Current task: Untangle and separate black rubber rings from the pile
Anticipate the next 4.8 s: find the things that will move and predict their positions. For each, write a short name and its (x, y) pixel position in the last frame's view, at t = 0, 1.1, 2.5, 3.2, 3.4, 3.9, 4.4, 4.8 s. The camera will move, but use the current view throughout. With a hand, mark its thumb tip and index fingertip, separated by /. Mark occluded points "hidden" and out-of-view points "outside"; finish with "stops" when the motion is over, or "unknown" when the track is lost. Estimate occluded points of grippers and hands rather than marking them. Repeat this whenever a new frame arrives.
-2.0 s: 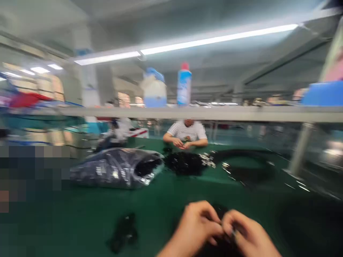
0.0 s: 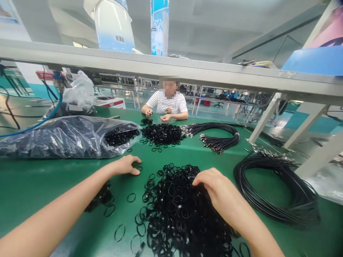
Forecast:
small bunch of black rubber rings: (137, 167) (98, 188) (178, 176) (179, 177) (179, 177) (179, 177) (182, 181) hidden
black rubber ring: hidden hidden (192, 168) (196, 175) (203, 175) hidden hidden hidden
left hand: (143, 161)/(142, 160) (103, 199)/(105, 194) (188, 162)/(187, 166) (193, 169)/(190, 180) (191, 165)/(190, 175) (185, 163)/(190, 161) (185, 161)/(193, 160) (194, 169)/(193, 169)
right hand: (209, 184)/(195, 188) (203, 183)/(197, 183) (196, 172)/(189, 166) (194, 171)/(191, 165) (205, 175)/(194, 169) (193, 179)/(186, 175) (186, 183)/(181, 184) (192, 172)/(191, 174)

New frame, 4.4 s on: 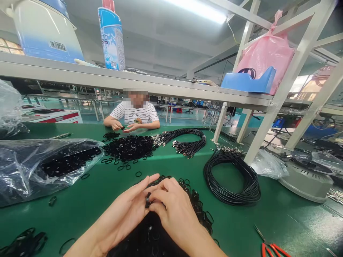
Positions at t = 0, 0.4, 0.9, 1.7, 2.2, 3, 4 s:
left hand: (151, 178)/(161, 175) (160, 186)/(161, 185) (154, 180)/(150, 190) (161, 189)/(158, 196) (153, 183)/(152, 179) (158, 191)/(160, 192) (154, 191)/(155, 188)
right hand: (155, 202)/(149, 206) (158, 189)/(158, 191) (163, 183)/(162, 188) (160, 187)/(158, 196) (164, 181)/(161, 185) (162, 190)/(157, 200) (172, 189)/(164, 188)

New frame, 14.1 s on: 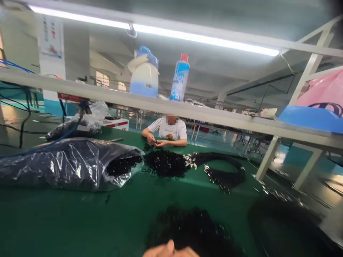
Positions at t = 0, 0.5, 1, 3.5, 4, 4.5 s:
small bunch of black rubber rings: hidden (171, 239) (178, 237) (119, 228) (88, 239) (163, 232)

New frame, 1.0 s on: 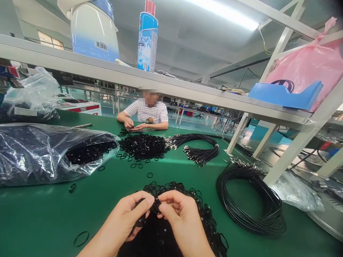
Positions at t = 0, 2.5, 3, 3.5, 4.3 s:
small bunch of black rubber rings: (141, 217) (74, 222) (35, 242) (126, 216) (144, 227)
left hand: (158, 194)/(152, 212) (100, 190)/(103, 197) (58, 208)/(58, 216) (138, 186)/(146, 193) (157, 196)/(163, 200)

